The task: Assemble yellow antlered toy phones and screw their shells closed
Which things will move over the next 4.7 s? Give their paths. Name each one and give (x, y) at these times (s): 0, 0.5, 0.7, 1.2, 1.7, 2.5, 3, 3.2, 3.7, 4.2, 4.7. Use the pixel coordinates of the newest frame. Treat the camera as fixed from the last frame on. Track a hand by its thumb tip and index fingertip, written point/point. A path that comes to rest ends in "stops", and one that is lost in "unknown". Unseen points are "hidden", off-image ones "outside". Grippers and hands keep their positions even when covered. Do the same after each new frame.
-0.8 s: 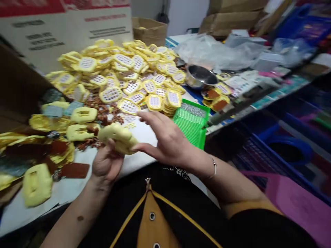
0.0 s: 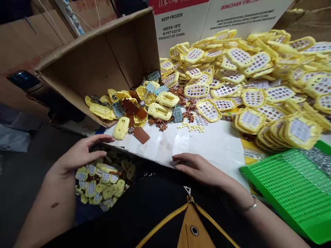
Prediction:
yellow toy phone back shell: (168, 99) (176, 90) (180, 86) (168, 120) (169, 101) (168, 105) (183, 145) (186, 151) stops
green and brown circuit board: (177, 114) (177, 114) (175, 103) (178, 146) (169, 127) (167, 136) (194, 169) (199, 177) (203, 180) (200, 175) (197, 171)
small round black speaker: hidden hidden hidden (189, 144) (183, 134) (189, 144) (205, 144) (201, 141) (197, 139) (200, 140) (197, 138)
left hand: (110, 152)/(111, 135) (167, 148)/(171, 144) (164, 138)/(166, 134) (176, 139)/(181, 98) (185, 110)/(176, 84) (179, 109)/(181, 92) (185, 146)/(199, 136) (184, 142)/(202, 144) (178, 133)/(202, 148) (182, 137)/(206, 151) (181, 134)/(203, 149)
right hand: (176, 165)/(170, 159) (175, 95)/(168, 91) (189, 82)/(185, 78) (190, 111)/(180, 110) (179, 139)/(183, 127) (187, 149)/(186, 138) (211, 149)/(202, 153) (204, 146)/(204, 142) (200, 149)/(197, 139) (204, 145)/(201, 139) (200, 145)/(198, 138)

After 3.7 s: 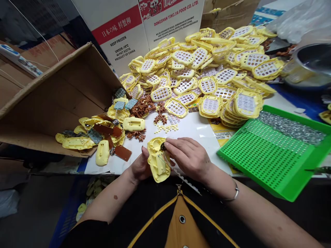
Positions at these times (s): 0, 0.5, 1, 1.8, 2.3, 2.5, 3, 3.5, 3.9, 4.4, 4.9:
yellow toy phone back shell: (159, 159) (160, 163) (159, 161) (162, 157) (153, 144) (156, 150) (161, 160) (160, 159) (162, 159) (164, 160) (166, 161)
green and brown circuit board: (187, 182) (184, 178) (180, 174) (168, 165) (163, 161) (174, 161) (172, 138) (183, 140) (181, 145) (179, 143) (173, 145)
small round black speaker: (163, 146) (162, 148) (161, 146) (160, 145) (149, 134) (156, 140) (164, 151) (163, 150) (163, 148) (166, 150) (167, 152)
left hand: (142, 148)/(172, 152) (144, 152)/(175, 155) (145, 148)/(174, 152) (159, 146)/(166, 145) (154, 133)/(151, 130) (162, 138)/(158, 137) (172, 155)/(168, 150) (169, 152)/(169, 152) (167, 151)/(170, 149) (168, 154)/(171, 151) (169, 153)/(169, 148)
right hand: (170, 154)/(161, 147) (167, 152)/(162, 147) (167, 151)/(162, 146) (165, 148)/(160, 145) (168, 165)/(163, 138) (182, 168)/(169, 153) (168, 140)/(169, 144) (176, 140)/(182, 125) (179, 145)/(179, 140) (171, 142)/(173, 143) (167, 144)/(167, 143)

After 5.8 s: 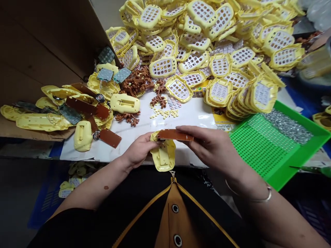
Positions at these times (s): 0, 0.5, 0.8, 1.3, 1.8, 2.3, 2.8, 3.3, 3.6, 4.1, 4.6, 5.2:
yellow toy phone back shell: (163, 152) (161, 149) (159, 146) (156, 144) (153, 139) (151, 139) (152, 140) (153, 140) (152, 141) (151, 142) (152, 143) (149, 139)
green and brown circuit board: (175, 135) (169, 133) (169, 133) (165, 135) (160, 138) (156, 140) (155, 141) (157, 141) (156, 141) (154, 142) (153, 146) (149, 141)
small round black speaker: (160, 137) (157, 134) (154, 132) (151, 130) (148, 128) (147, 128) (148, 129) (149, 129) (149, 129) (148, 130) (151, 132) (152, 127)
left hand: (164, 142)/(166, 137) (161, 138)/(162, 135) (158, 136)/(158, 135) (156, 134)/(157, 131) (152, 132)/(153, 125) (151, 133)/(152, 126) (151, 134)/(153, 126) (151, 136)/(154, 127) (151, 144)/(155, 130) (154, 137)/(155, 131) (155, 139)/(156, 134) (157, 136)/(153, 125)
right hand: (184, 140)/(176, 128) (175, 137)/(169, 131) (171, 137)/(167, 132) (171, 141)/(165, 126) (161, 137)/(165, 131) (156, 140)/(164, 135) (155, 142)/(162, 136) (156, 140)/(163, 137) (155, 141)/(163, 137) (158, 145)/(158, 135) (154, 158)/(146, 134) (149, 156)/(148, 125)

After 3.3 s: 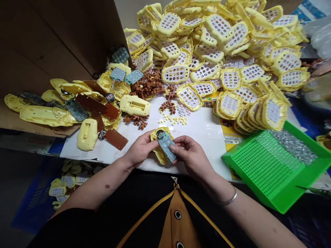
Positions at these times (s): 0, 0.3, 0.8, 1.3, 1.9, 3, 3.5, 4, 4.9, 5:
yellow toy phone back shell: (163, 145) (162, 146) (161, 148) (162, 149) (159, 144) (159, 145) (162, 143) (160, 142) (154, 147) (154, 147)
green and brown circuit board: (168, 147) (166, 147) (164, 148) (162, 151) (159, 146) (160, 146) (163, 144) (161, 142) (155, 147) (154, 148)
left hand: (162, 141)/(164, 132) (163, 150)/(165, 135) (165, 143)/(165, 137) (166, 145)/(166, 139) (169, 142)/(163, 130) (169, 145)/(165, 136) (174, 142)/(167, 132) (171, 141)/(165, 131) (163, 148)/(159, 138) (163, 148)/(159, 138)
right hand: (169, 147)/(173, 143) (167, 147)/(172, 143) (168, 151)/(169, 141) (161, 164)/(156, 139) (157, 161)/(159, 130) (160, 156)/(163, 129) (160, 154)/(164, 130) (165, 146)/(162, 129) (178, 123)/(183, 118) (171, 123)/(177, 115)

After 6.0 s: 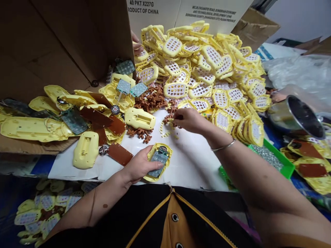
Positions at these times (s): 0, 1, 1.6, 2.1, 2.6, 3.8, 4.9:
grey electric screwdriver: (317, 202) (317, 202) (317, 202) (317, 202) (317, 202) outside outside
yellow toy phone back shell: (157, 163) (152, 154) (164, 160) (200, 182) (246, 170) (274, 169) (274, 171)
green and brown circuit board: (157, 164) (152, 155) (164, 162) (200, 183) (246, 171) (274, 170) (274, 172)
small round black speaker: (162, 150) (155, 143) (165, 146) (207, 152) (253, 159) (279, 159) (280, 162)
left hand: (167, 165)/(163, 152) (159, 153)/(157, 145) (175, 160)/(165, 148) (210, 187)/(202, 171) (266, 179)/(248, 163) (297, 177)/(275, 163) (298, 180)/(278, 165)
right hand: (175, 122)/(174, 123) (158, 71)/(155, 75) (187, 139)/(179, 132) (203, 168)/(198, 157) outside outside outside

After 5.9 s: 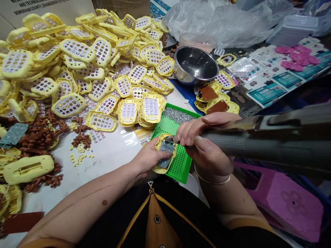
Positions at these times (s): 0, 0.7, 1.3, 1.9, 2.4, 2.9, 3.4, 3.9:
grey electric screwdriver: (261, 138) (259, 145) hidden hidden hidden hidden hidden hidden
yellow toy phone back shell: (164, 154) (165, 154) (164, 152) (174, 164) (170, 167) (169, 163) (161, 172) (160, 170)
green and brown circuit board: (165, 155) (165, 156) (165, 153) hidden hidden hidden (162, 173) (161, 172)
small round black speaker: (168, 140) (168, 140) hidden hidden hidden hidden (167, 157) (166, 155)
left hand: (177, 155)/(172, 142) (176, 156)/(171, 144) (174, 152)/(170, 140) (154, 174)/(178, 156) (162, 174)/(181, 155) (162, 172)/(181, 156) (176, 176)/(171, 164) (171, 175)/(168, 162)
right hand: (195, 140)/(200, 120) (193, 148)/(210, 128) unknown

